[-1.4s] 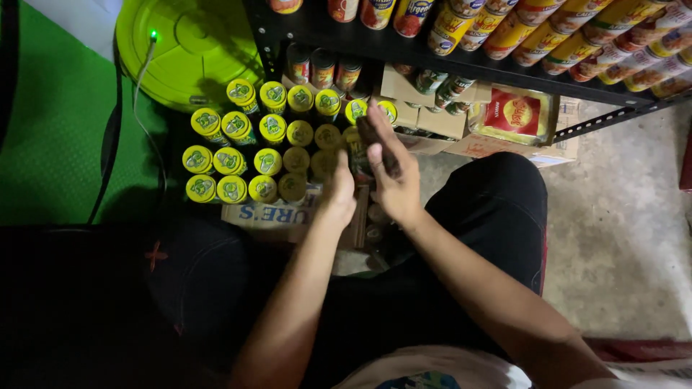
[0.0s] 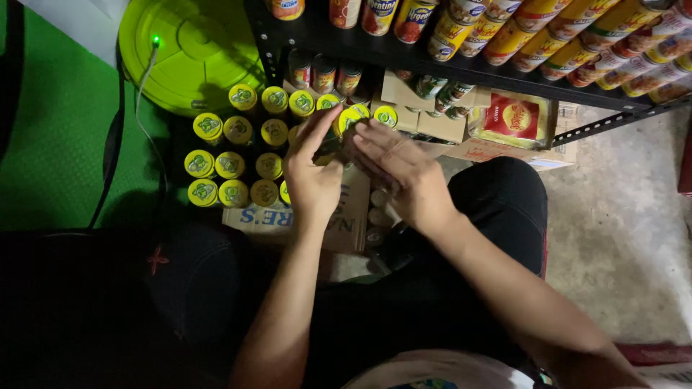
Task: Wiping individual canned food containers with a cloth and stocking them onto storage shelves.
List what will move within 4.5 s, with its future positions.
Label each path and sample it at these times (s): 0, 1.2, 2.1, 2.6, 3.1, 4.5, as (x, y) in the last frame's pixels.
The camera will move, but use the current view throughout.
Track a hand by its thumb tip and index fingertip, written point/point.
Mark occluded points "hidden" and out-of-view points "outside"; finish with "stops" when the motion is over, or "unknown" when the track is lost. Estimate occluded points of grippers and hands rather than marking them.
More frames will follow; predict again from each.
green Mega sardines can with yellow lid: (351, 130) (353, 141) (343, 139) (338, 146) (331, 146) (340, 148)
dark brown cloth: (370, 160) (384, 152) (403, 165) (388, 165) (374, 167) (380, 189)
left hand: (344, 151)/(342, 105) (367, 161)/(363, 119) (334, 140)/(322, 131) (323, 138)/(345, 144) (309, 138)/(336, 145) (325, 140)/(336, 132)
right hand: (364, 158)/(351, 136) (394, 148)/(379, 132) (406, 137)/(403, 132) (365, 158)/(377, 140) (379, 173)/(363, 153) (359, 159)/(360, 149)

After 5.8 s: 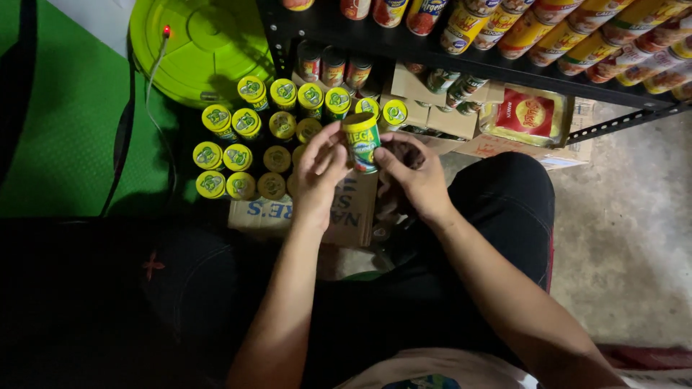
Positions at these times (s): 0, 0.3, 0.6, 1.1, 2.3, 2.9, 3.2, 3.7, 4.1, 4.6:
green Mega sardines can with yellow lid: (363, 143) (367, 144) (373, 139) outside hidden hidden hidden hidden hidden hidden
dark brown cloth: (391, 184) (395, 186) (408, 181) outside hidden hidden hidden hidden hidden hidden
left hand: (349, 144)/(340, 124) (352, 154)/(340, 135) (361, 151)/(348, 129) outside unknown
right hand: (373, 155)/(380, 141) (381, 154)/(384, 141) (384, 154)/(389, 136) outside unknown

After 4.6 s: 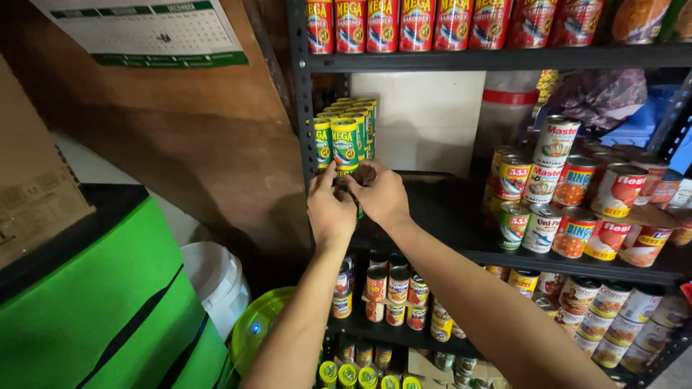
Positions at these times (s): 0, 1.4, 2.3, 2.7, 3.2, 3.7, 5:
dark brown cloth: (360, 177) (422, 372) (404, 381) outside outside outside outside
left hand: (337, 194)/(333, 165) outside (367, 382)/(369, 385) (348, 383)/(355, 387) (347, 387)/(371, 388) outside/(382, 387) (366, 379)/(371, 385)
right hand: (343, 181)/(355, 172) (443, 345)/(430, 357) (402, 377)/(403, 375) outside outside outside/(373, 371) outside/(370, 369)

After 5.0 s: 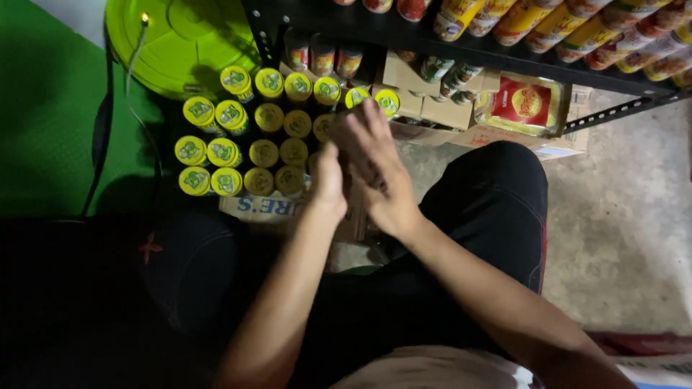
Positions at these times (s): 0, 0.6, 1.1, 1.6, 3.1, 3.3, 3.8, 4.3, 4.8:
green Mega sardines can with yellow lid: (346, 146) (361, 140) (357, 145) (348, 132) (354, 138) (332, 120) (348, 124) (333, 126) (331, 126)
dark brown cloth: (360, 149) (379, 135) (374, 134) (367, 151) (379, 142) (351, 176) (382, 152) (405, 136) (373, 157)
left hand: (337, 119)/(341, 119) (353, 114)/(350, 129) (338, 117)/(335, 122) (329, 126)/(330, 126) (350, 122)/(347, 120) (307, 107)/(340, 110) (326, 107)/(331, 131) (311, 113)/(338, 117) (317, 115)/(346, 114)
right hand: (350, 168)/(348, 116) (366, 148)/(370, 103) (366, 151)/(360, 107) (357, 165)/(353, 126) (368, 157)/(375, 115) (341, 188)/(338, 147) (369, 159)/(373, 122) (401, 131)/(417, 109) (368, 179)/(358, 142)

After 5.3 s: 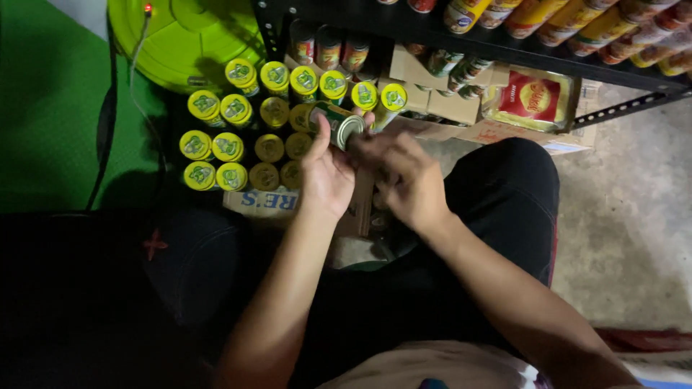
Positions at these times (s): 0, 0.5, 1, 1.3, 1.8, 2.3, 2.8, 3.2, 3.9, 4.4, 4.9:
green Mega sardines can with yellow lid: (336, 124) (333, 120) (354, 128) (361, 129) (359, 129) (353, 132) (364, 132) (363, 132) (359, 137) (363, 135) (356, 116)
dark brown cloth: (375, 158) (368, 162) (410, 136) (380, 165) (385, 160) (389, 170) (391, 161) (398, 145) (389, 151) (391, 155) (413, 160)
left hand: (321, 113)/(353, 110) (320, 111)/(346, 109) (359, 151)/(355, 106) (355, 153)/(354, 100) (348, 145)/(360, 93) (356, 129)/(371, 98) (370, 138)/(374, 103) (361, 148)/(371, 105) (362, 147)/(374, 106) (344, 149)/(375, 108) (384, 129)/(338, 85)
right hand: (379, 170)/(362, 146) (372, 183)/(357, 153) (400, 127)/(399, 113) (385, 136)/(382, 121) (381, 143)/(377, 131) (376, 140)/(377, 126) (399, 157)/(368, 135) (418, 143)/(386, 123) (407, 157)/(377, 133) (399, 164)/(383, 139) (441, 113)/(416, 125)

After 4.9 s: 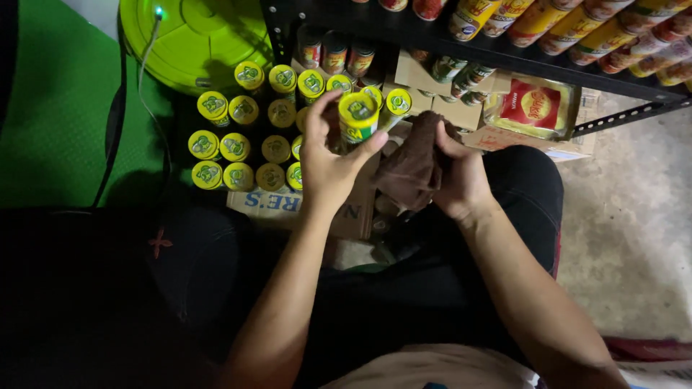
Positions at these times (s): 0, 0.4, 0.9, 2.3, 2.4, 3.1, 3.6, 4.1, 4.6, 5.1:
green Mega sardines can with yellow lid: (358, 119) (360, 129) (348, 138) (373, 149) (375, 146) (399, 115) (448, 21) outside outside outside
dark brown cloth: (412, 164) (404, 186) (396, 183) (398, 193) (399, 188) (426, 147) (495, 67) outside outside outside
left hand: (385, 132)/(340, 89) (359, 117)/(356, 107) (325, 119)/(352, 110) (351, 119)/(356, 106) (354, 123)/(357, 106) (385, 147)/(368, 107) (429, 69)/outside outside outside outside
right hand: (440, 118)/(415, 130) (400, 141)/(399, 135) (388, 143)/(384, 139) (372, 169)/(383, 134) (377, 167)/(388, 133) (402, 152)/(409, 114) (451, 72)/(479, 6) outside outside outside

